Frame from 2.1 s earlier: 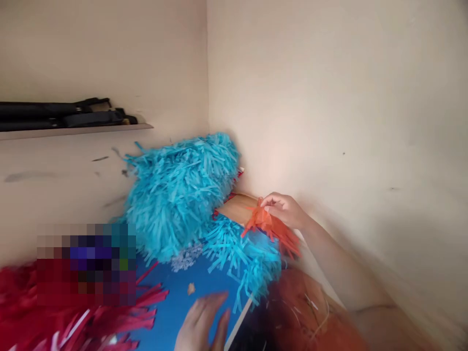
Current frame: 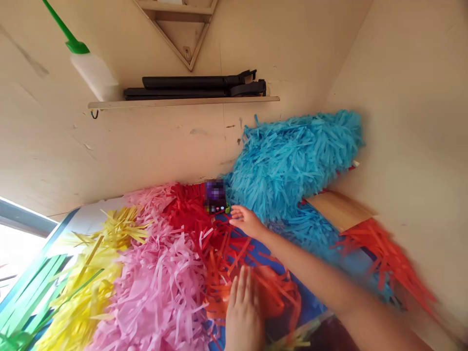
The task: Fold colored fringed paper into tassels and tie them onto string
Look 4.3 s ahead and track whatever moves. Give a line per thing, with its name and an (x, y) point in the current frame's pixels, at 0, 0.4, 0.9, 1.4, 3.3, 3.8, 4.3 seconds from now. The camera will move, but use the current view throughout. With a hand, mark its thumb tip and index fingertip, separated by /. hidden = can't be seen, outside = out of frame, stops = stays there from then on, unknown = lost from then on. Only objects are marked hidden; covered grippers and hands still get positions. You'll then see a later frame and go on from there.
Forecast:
orange fringed paper sheet: (256, 291) (255, 286) (256, 287) (252, 283) (254, 275) (261, 277) (262, 279)
left hand: (257, 297)/(258, 281) (262, 296)/(267, 285) (251, 296)/(259, 285) (259, 294)/(262, 283) (245, 296)/(255, 280) (252, 302)/(261, 287) (250, 299)/(260, 288)
right hand: (230, 223)/(229, 208) (217, 209)/(221, 197) (230, 223)/(229, 216) (232, 226)/(229, 216) (251, 312)/(244, 296) (271, 320)/(263, 287) (277, 299)/(269, 295)

